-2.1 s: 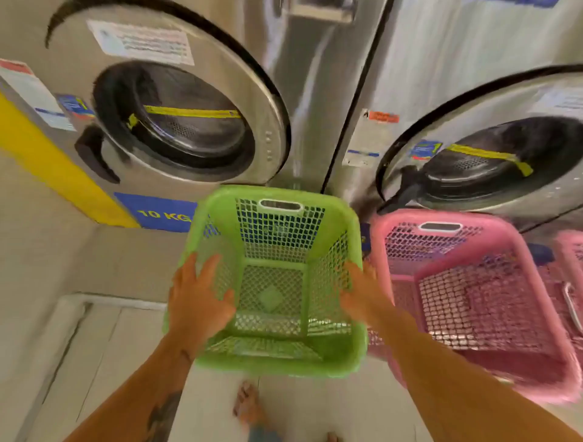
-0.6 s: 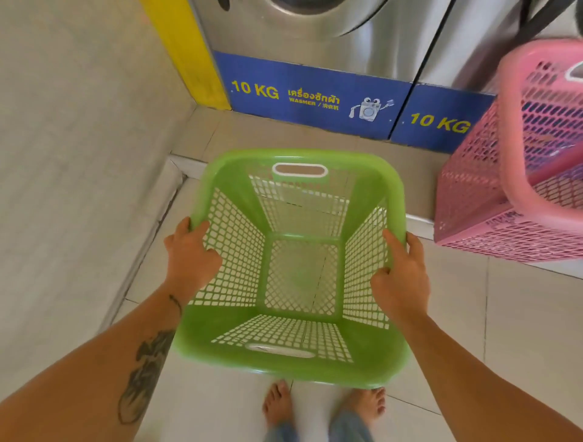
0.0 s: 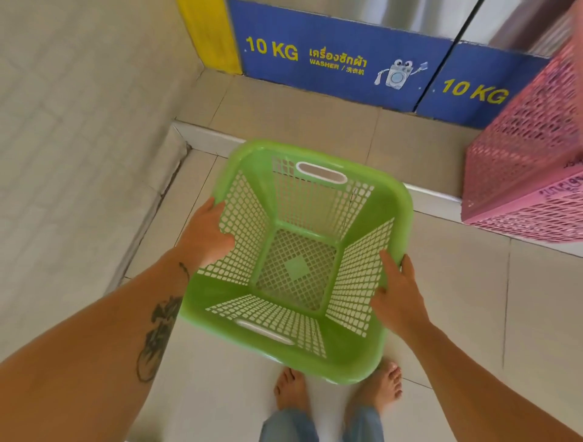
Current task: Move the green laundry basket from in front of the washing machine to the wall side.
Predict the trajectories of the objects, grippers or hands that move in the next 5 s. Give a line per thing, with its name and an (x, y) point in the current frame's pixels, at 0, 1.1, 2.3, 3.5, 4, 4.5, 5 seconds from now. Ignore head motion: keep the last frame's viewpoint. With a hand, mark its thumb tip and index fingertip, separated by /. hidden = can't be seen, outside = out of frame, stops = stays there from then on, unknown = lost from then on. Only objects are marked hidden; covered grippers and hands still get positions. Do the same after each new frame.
green laundry basket: (297, 260) (251, 227) stops
pink laundry basket: (533, 159) (533, 159) (576, 167) (511, 308) (575, 246) stops
left hand: (227, 239)/(224, 202) outside outside (443, 293)/(453, 257) (532, 302)/(526, 282) outside outside
right hand: (382, 293)/(385, 249) outside outside outside outside outside unknown

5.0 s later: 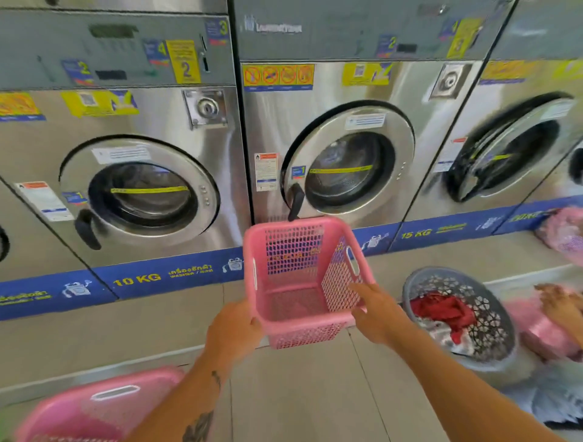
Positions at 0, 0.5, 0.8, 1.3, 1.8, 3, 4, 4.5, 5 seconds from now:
pink laundry basket: (305, 281) (304, 282) (305, 292) (313, 322) (312, 392) (295, 397) (304, 369) stops
left hand: (255, 318)/(258, 308) (275, 275)/(264, 256) (260, 287)/(257, 265) (253, 309)/(256, 280) (238, 406)/(238, 369) outside/(223, 438) outside outside outside
right hand: (358, 311)/(351, 288) (361, 266)/(355, 254) (358, 269)/(352, 253) (372, 296)/(360, 278) (377, 374)/(360, 345) (343, 433)/(337, 401) outside outside outside

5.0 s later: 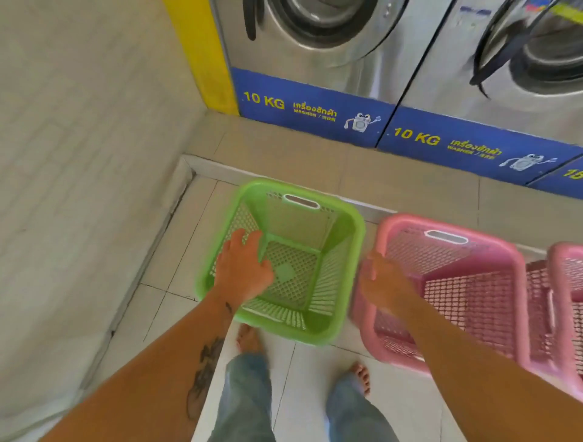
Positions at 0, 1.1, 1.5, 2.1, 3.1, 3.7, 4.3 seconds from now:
green laundry basket: (284, 260) (254, 264) (214, 361) outside hidden hidden outside
left hand: (265, 259)/(256, 229) (142, 277)/(145, 241) outside unknown
right hand: (368, 280)/(367, 261) (337, 246)/(327, 216) (335, 308)/(299, 267) outside unknown

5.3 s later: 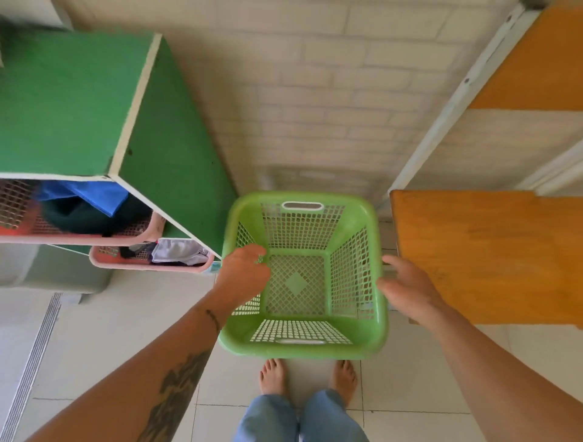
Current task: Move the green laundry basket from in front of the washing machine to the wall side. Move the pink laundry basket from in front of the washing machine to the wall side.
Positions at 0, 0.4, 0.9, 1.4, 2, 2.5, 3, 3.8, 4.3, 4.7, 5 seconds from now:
left hand: (257, 269)/(267, 248) (488, 286)/(497, 265) unknown
right hand: (381, 280)/(373, 260) outside unknown

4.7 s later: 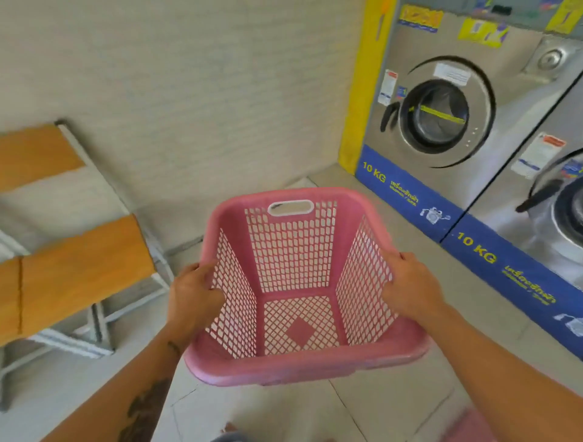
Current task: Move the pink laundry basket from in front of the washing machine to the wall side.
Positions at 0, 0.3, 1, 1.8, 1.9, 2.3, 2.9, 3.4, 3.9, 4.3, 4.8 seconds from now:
pink laundry basket: (301, 287) (137, 331) outside outside outside outside outside outside outside outside hidden
left hand: (210, 294)/(212, 266) outside unknown
right hand: (383, 288)/(373, 251) (210, 290)/(195, 252) outside outside outside outside outside outside outside outside outside

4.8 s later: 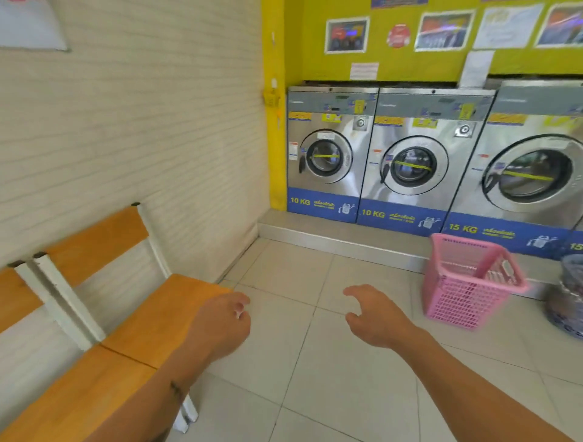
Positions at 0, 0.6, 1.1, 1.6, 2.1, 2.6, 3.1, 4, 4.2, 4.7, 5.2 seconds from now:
pink laundry basket: (469, 281) (469, 281) (469, 281) (469, 281) (469, 281) (464, 279) (455, 251) (380, 258) (357, 282) (253, 367) outside
left hand: (249, 312)/(258, 301) (396, 226)/(401, 222) (449, 210)/(451, 206) (469, 207)/(467, 201) (460, 224)/(456, 218) (442, 256)/(438, 249) (439, 226)/(433, 221) (393, 256)/(372, 250) (378, 294)/(356, 284) (277, 432)/(236, 425) outside
right hand: (352, 310)/(347, 285) (485, 245)/(478, 236) (525, 224)/(525, 217) (537, 215)/(535, 211) (522, 237)/(520, 236) (514, 269)/(509, 264) (508, 231)/(496, 225) (414, 212)/(397, 202) (383, 225)/(364, 215) (271, 271)/(245, 268) (91, 356)/(40, 356)

